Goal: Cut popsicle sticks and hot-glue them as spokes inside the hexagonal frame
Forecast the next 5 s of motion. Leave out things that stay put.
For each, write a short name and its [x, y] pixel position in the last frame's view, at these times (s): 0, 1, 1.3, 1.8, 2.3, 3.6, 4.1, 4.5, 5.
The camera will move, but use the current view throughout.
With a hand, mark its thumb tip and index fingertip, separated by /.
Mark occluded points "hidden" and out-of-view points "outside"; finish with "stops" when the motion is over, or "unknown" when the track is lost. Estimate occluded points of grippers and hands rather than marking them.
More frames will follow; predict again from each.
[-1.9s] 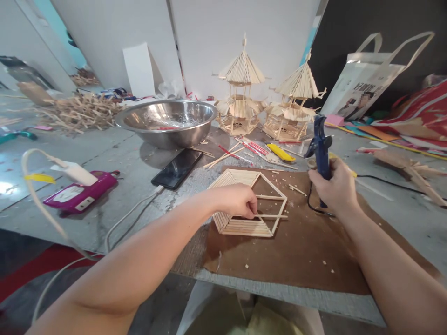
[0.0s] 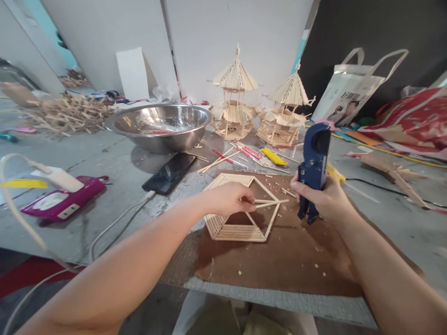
blue pipe cutter: [314, 167] [273, 198] [272, 200] [270, 201] [270, 200] [272, 199] [301, 168] [282, 179] [273, 187]
thin wooden stick: [270, 204] [264, 225] [264, 225] [264, 225] [264, 225] [264, 226] [261, 170] [262, 166] [271, 174]
left hand: [255, 210]/[252, 210] [250, 228]/[249, 227] [250, 227]/[248, 226] [249, 227]/[248, 225] [252, 226]/[245, 225] [252, 225]/[247, 227] [254, 181]/[250, 186] [256, 176]/[254, 182] [261, 183]/[253, 193]
right hand: [291, 186]/[294, 184] [284, 216]/[282, 217] [283, 217]/[281, 215] [285, 222]/[281, 220] [282, 220]/[278, 218] [282, 218]/[281, 216] [290, 186]/[290, 171] [284, 195]/[280, 175] [282, 204]/[274, 180]

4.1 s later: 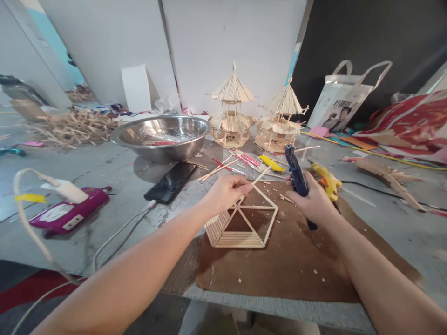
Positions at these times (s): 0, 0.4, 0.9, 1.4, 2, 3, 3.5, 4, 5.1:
blue pipe cutter: [297, 175] [280, 185] [272, 193] [271, 193] [274, 193] [275, 192] [281, 189] [282, 196] [279, 199]
thin wooden stick: [258, 178] [260, 174] [268, 182] [268, 182] [273, 179] [274, 178] [281, 175] [282, 183] [280, 185]
left hand: [252, 188]/[249, 193] [254, 184]/[252, 190] [259, 191]/[252, 200] [261, 191]/[254, 198] [265, 190]/[260, 196] [262, 192]/[259, 200] [271, 186]/[266, 197] [270, 193]/[266, 207] [271, 197]/[274, 200]
right hand: [287, 193]/[287, 177] [282, 202]/[278, 182] [281, 210]/[272, 187] [280, 209]/[272, 187] [283, 209]/[275, 189] [284, 207]/[276, 190] [289, 203]/[282, 186] [288, 208]/[282, 190] [286, 212]/[279, 196]

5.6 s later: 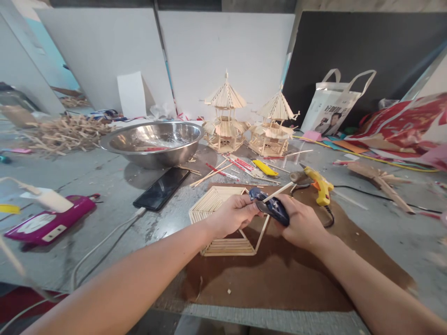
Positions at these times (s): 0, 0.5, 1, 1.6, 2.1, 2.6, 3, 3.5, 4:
left hand: [263, 205]/[260, 218] [260, 215]/[256, 225] [262, 206]/[264, 212] stops

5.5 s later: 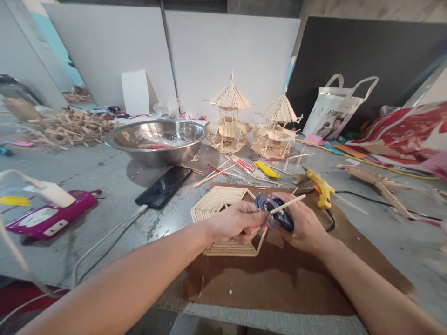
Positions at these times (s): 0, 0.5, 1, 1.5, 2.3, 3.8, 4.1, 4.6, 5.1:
blue pipe cutter: [278, 210] [277, 211] [278, 211] [284, 195] [288, 200] [286, 204] stops
thin wooden stick: [279, 207] [276, 208] [275, 205] [260, 180] [266, 196] [262, 212] [248, 226] [244, 235] [242, 237]
left hand: [268, 216]/[263, 231] [264, 216]/[257, 230] [265, 214]/[260, 229] [255, 191]/[254, 204] [258, 201]/[254, 213] [260, 209]/[261, 220] [249, 231]/[248, 231] [244, 237]/[242, 236] [243, 240]/[242, 239]
right hand: [280, 224]/[272, 198] [276, 222]/[272, 192] [280, 220]/[275, 190] [278, 206]/[287, 188] [281, 202]/[282, 190] [280, 208]/[281, 214] [281, 213]/[281, 218] stops

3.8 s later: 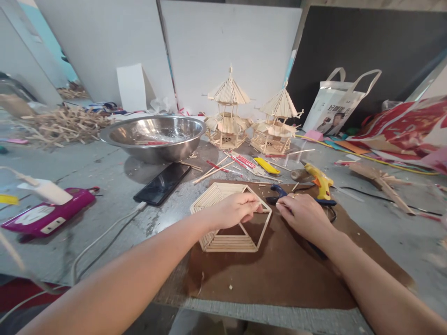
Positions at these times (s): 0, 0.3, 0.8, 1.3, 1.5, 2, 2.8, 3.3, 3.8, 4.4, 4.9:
thin wooden stick: [262, 208] [248, 222] [244, 231] [241, 233] [241, 233] [238, 234] [237, 233] [237, 234] [237, 234] [238, 227] [239, 227]
left hand: [260, 205]/[261, 216] [248, 227]/[248, 227] [244, 233]/[241, 232] [242, 236]/[242, 235] [241, 236]/[242, 236] [240, 238]/[241, 238] [240, 237]/[241, 236] [240, 237]/[241, 237] [238, 236]/[241, 237] [241, 229]/[243, 232] [242, 229]/[241, 231]
right hand: [280, 204]/[280, 210] [281, 209]/[280, 214] [281, 211]/[280, 214] [281, 212]/[280, 215] [281, 212]/[280, 215] [281, 213]/[279, 216] [279, 213]/[277, 213] [261, 257]/[256, 239] [256, 255]/[257, 248] [258, 245]/[258, 240] [266, 234]/[264, 226]

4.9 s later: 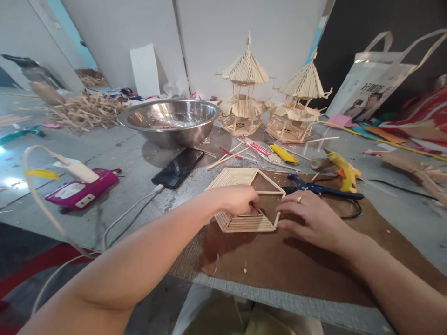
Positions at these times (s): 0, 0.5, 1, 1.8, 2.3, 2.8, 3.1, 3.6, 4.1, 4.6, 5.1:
blue pipe cutter: [305, 188] [306, 192] [308, 176] [316, 171] [335, 171] [351, 171] [334, 177] [294, 188] stops
thin wooden stick: [251, 213] [266, 186] [267, 177] [263, 199] [268, 193] [274, 186] [277, 181] hidden hidden hidden hidden
left hand: [255, 215]/[254, 217] [267, 191]/[264, 193] [270, 179]/[265, 186] [263, 201]/[259, 203] [276, 189]/[274, 193] [288, 200]/[285, 204] [278, 186]/[275, 191] [280, 187]/[278, 187] [280, 187]/[278, 190] stops
right hand: [281, 222]/[278, 214] [300, 207]/[318, 207] [308, 193]/[315, 190] [311, 196]/[313, 192] [325, 195]/[322, 189] [319, 202]/[304, 180] [311, 197]/[312, 177] [300, 200]/[298, 180] [301, 200]/[299, 184] stops

